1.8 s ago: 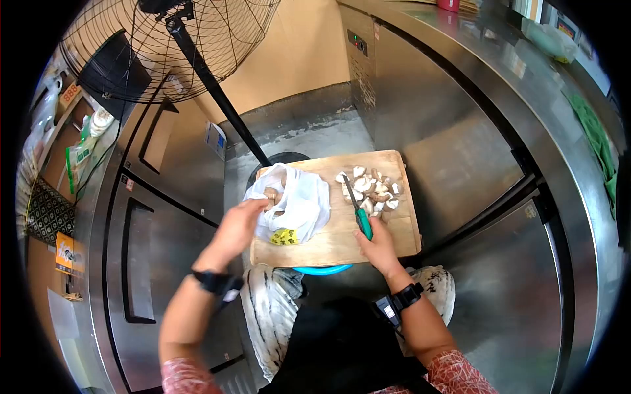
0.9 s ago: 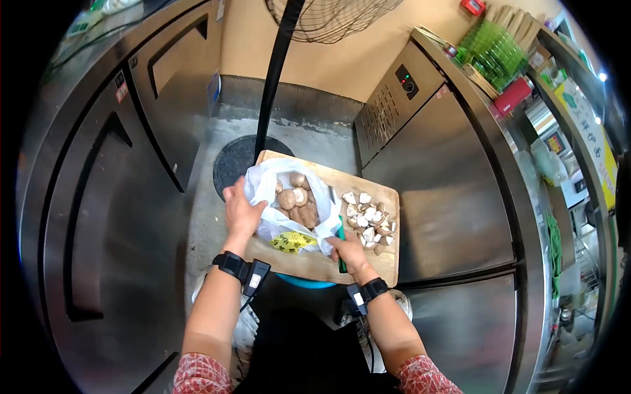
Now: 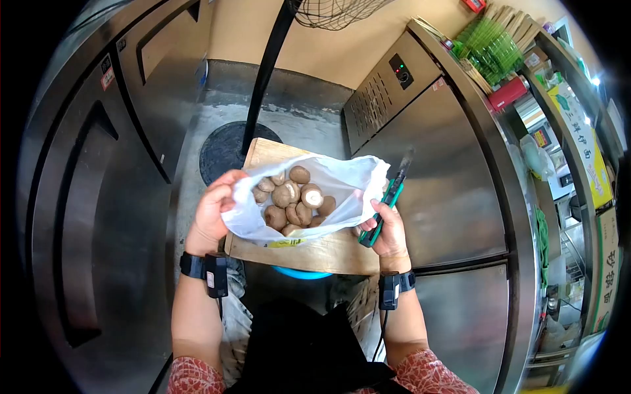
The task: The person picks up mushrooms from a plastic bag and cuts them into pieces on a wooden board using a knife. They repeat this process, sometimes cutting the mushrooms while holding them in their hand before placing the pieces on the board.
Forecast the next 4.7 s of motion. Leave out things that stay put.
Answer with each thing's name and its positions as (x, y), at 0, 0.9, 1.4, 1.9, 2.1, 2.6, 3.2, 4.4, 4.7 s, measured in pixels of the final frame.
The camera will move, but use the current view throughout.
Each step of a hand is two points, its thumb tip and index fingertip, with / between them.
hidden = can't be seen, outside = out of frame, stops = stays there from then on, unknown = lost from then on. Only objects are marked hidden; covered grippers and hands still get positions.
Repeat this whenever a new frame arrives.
white plastic bag of mushrooms: (301, 200) (286, 214) (289, 215) (283, 213) (278, 209) (292, 214) (285, 220) (288, 214) (288, 214)
green-handled knife: (391, 194) (377, 228) (389, 225) (358, 228) (332, 232) (377, 231) (366, 232) (355, 265) (354, 263)
brown mushroom: hidden hidden hidden hidden hidden (295, 213) (303, 209) (339, 242) (336, 240)
left hand: (232, 193)/(246, 177) (277, 232)/(276, 219) (273, 236)/(273, 216) (294, 235)/(294, 225) (297, 232)/(298, 217) (297, 223)/(297, 205) (303, 230)/(300, 191) (342, 255)/(336, 228) (336, 251)/(332, 230)
right hand: (373, 204)/(367, 197) (356, 239)/(358, 234) (368, 238)/(370, 233) (338, 243)/(339, 239) (316, 251)/(317, 247) (357, 237)/(361, 236) (343, 246)/(346, 242) (355, 278)/(359, 277) (354, 277)/(358, 277)

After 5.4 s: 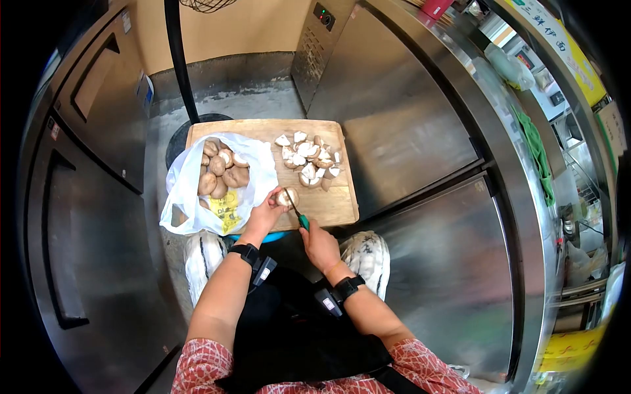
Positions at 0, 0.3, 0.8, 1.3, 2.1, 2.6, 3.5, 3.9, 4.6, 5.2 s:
green-handled knife: (300, 216) (299, 214) (298, 211) (301, 213) (304, 224) (308, 233) (298, 228) (296, 228) (299, 227) (314, 208)
left hand: (288, 210)/(278, 189) (288, 208)/(279, 187) (290, 208)/(280, 188) (290, 208)/(282, 185) (287, 210)/(278, 187) (286, 212)/(279, 190) (281, 216)/(273, 203) (280, 215)/(274, 204) (275, 208)/(268, 195) (285, 200)/(283, 190)
right hand: (302, 229)/(311, 229) (301, 228)/(310, 227) (300, 224)/(310, 222) (301, 225)/(312, 224) (307, 237)/(316, 234) (310, 246)/(319, 244) (299, 242)/(309, 242) (298, 241)/(307, 241) (302, 240)/(308, 236) (315, 223)/(318, 207)

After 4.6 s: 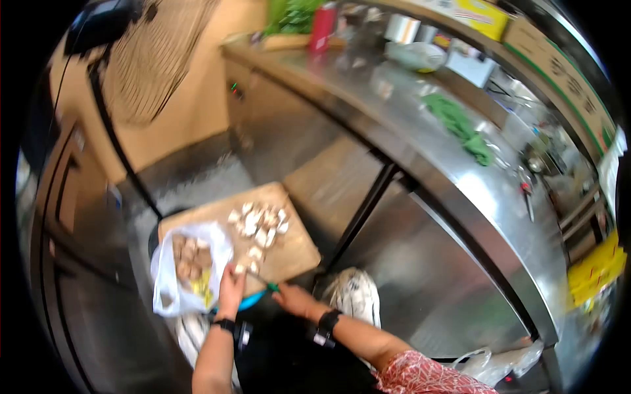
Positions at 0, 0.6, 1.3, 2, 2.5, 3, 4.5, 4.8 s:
green-handled knife: (268, 285) (282, 262) (282, 256) (277, 257) (276, 265) (277, 268) (288, 246) (297, 248)
brown mushroom: (243, 268) (248, 261) (250, 261) (254, 262) (254, 262) (254, 262) (253, 250) (252, 241)
left hand: (244, 275)/(236, 266) (249, 266)/(244, 258) (254, 266)/(251, 260) (257, 265)/(248, 260) (259, 266)/(250, 261) (258, 266)/(250, 262) (261, 258)/(255, 244) (254, 247)/(246, 229)
right hand: (274, 295)/(279, 290) (274, 277)/(273, 263) (274, 273)/(276, 268) (277, 272)/(284, 269) (279, 278)/(287, 275) (282, 281)/(290, 278) (286, 262)/(289, 264) (290, 259)/(288, 262)

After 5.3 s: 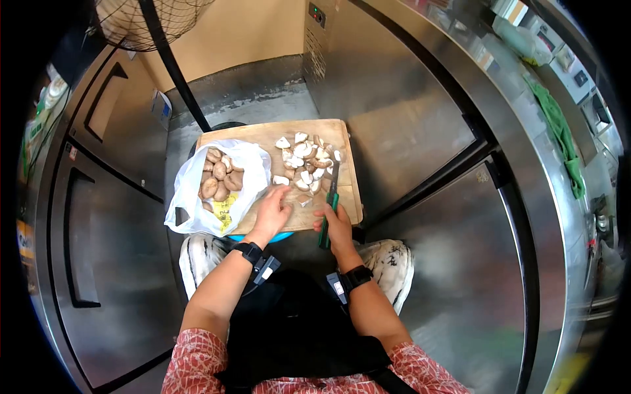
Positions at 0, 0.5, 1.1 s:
green-handled knife: (331, 199) (346, 196) (325, 209)
left hand: (289, 205)/(289, 189) (272, 316)/(280, 303) (263, 318)/(271, 304)
right hand: (327, 204)/(322, 204) (334, 215)/(354, 197) (287, 335)/(274, 331)

